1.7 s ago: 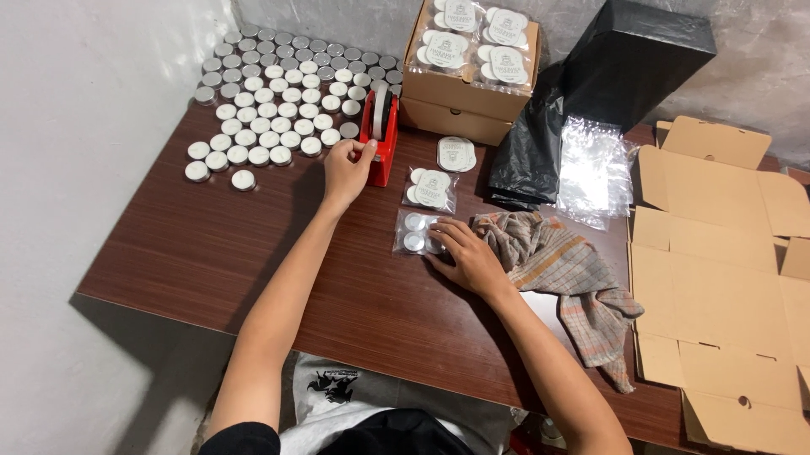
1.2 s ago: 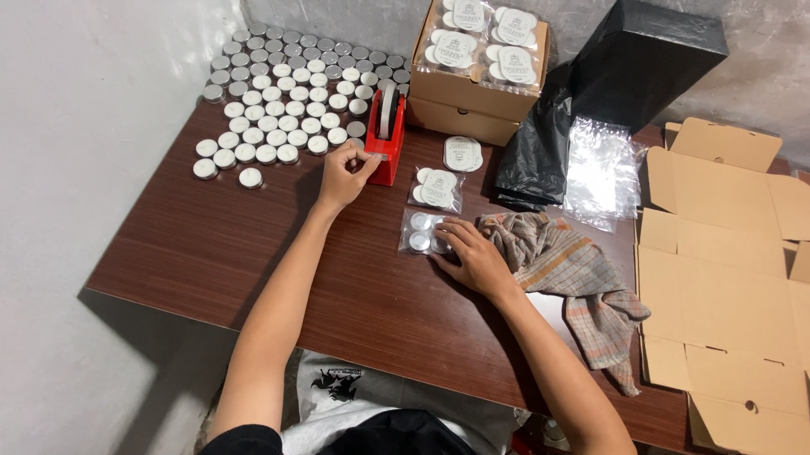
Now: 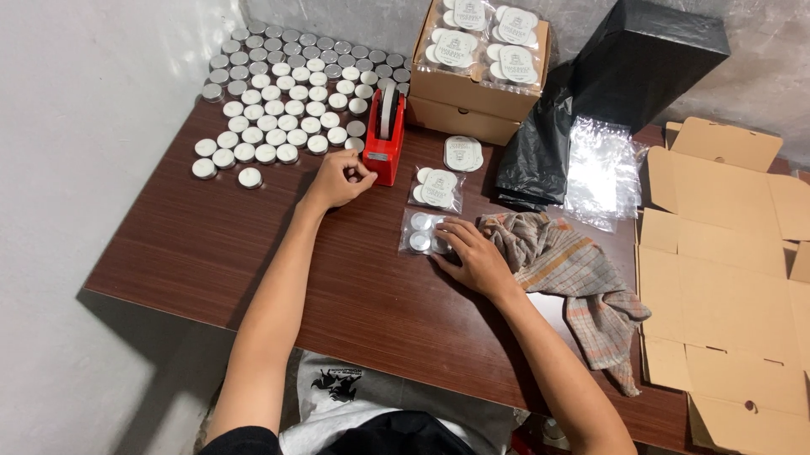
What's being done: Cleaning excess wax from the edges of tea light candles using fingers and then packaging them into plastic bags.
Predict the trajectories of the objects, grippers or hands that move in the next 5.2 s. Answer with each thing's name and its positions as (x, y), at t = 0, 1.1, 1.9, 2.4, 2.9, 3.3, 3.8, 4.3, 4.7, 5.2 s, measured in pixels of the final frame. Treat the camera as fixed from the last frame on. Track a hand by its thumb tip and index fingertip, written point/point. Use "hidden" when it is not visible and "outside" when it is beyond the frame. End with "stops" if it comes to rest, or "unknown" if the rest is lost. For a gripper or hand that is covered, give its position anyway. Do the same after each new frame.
left hand: (373, 176)/(370, 175) (421, 220)/(422, 204) (419, 223)/(417, 210) (409, 217)/(408, 202) (409, 217)/(407, 203) (413, 220)/(411, 206) (413, 213)/(411, 204) (412, 209)/(409, 199) stops
right hand: (435, 255)/(435, 235) (437, 256)/(445, 223) (437, 257)/(445, 226) (437, 255)/(443, 230) (438, 250)/(438, 228) (440, 253)/(445, 223) (438, 252)/(437, 230) (438, 251)/(439, 225) (440, 253)/(445, 221) (438, 251)/(439, 231)

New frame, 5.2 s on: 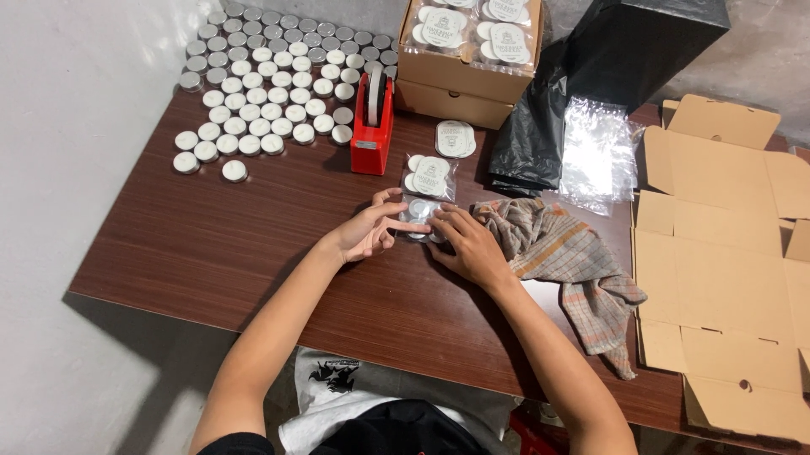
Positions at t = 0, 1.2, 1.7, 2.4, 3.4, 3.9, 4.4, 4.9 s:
clear packet of tea lights with label: (423, 219) (423, 222) (423, 222) (424, 222) (419, 235) (427, 227) (423, 224) (421, 224)
left hand: (405, 202)/(402, 188) (417, 240)/(420, 217) (417, 241)/(420, 216) (417, 243)/(420, 217) (412, 232)/(410, 211) (416, 236)/(420, 214) (412, 244)/(412, 196) (410, 251)/(410, 202)
right hand: (431, 243)/(431, 223) (431, 245)/(425, 228) (432, 244)/(425, 236) (432, 245)/(426, 226) (429, 237)/(440, 212) (442, 236)/(448, 225) (428, 250)/(436, 215) (427, 249)/(444, 204)

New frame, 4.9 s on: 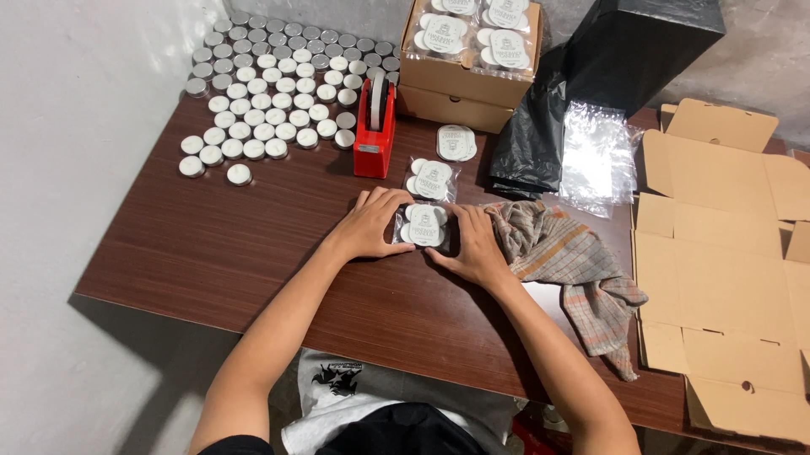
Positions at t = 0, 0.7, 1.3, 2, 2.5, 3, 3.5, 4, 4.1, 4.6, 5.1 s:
clear packet of tea lights with label: (423, 225) (424, 232) (431, 175) stops
empty clear plastic bag: hidden hidden hidden hidden (595, 155) (597, 153) (568, 119) (426, 236) (412, 262) (402, 268) (402, 268)
left hand: (412, 252)/(412, 204) (415, 225)/(413, 185) (401, 202)/(403, 171) (408, 214)/(408, 178) (410, 215)/(410, 176) unknown
right hand: (429, 250)/(446, 205) (426, 256)/(432, 215) (433, 200)/(438, 167) (494, 152)/(499, 133) (578, 181)/(615, 179) (624, 161)/(630, 162) (592, 151)/(596, 150) (450, 255)/(456, 243) (463, 268)/(460, 243) (487, 247)/(474, 228) (470, 241)/(468, 230)

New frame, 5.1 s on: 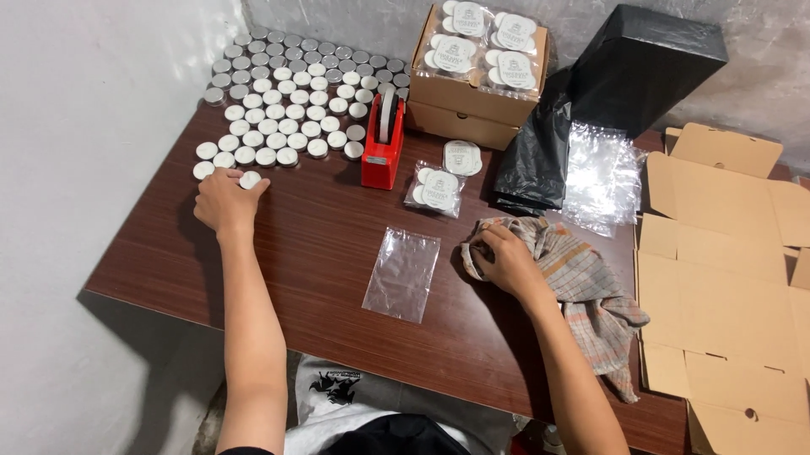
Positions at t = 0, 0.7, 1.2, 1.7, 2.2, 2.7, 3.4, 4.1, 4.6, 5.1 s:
white tea light candle in metal cup: (249, 181) (374, 188) (470, 229) (471, 232) (470, 233) (468, 228) (467, 233) (458, 223) stops
gray plaid cloth with orange stripes: (570, 274) (567, 271) (576, 262) (596, 263) (599, 261) (578, 241) (569, 247) stops
left hand: (264, 185)/(237, 181) (382, 199)/(380, 179) (471, 244)/(473, 215) (466, 243)/(473, 218) (469, 244)/(474, 221) (465, 237)/(471, 218) (467, 241)/(468, 222) (459, 229)/(461, 212) stops
right hand: (473, 255)/(471, 244) (479, 235)/(478, 228) (481, 220)/(485, 213) (480, 231)/(475, 216) (478, 232)/(476, 223) (473, 238)/(468, 232) (477, 230)/(471, 222) (467, 244)/(460, 239) (468, 231)/(463, 229) (470, 233)/(468, 229)

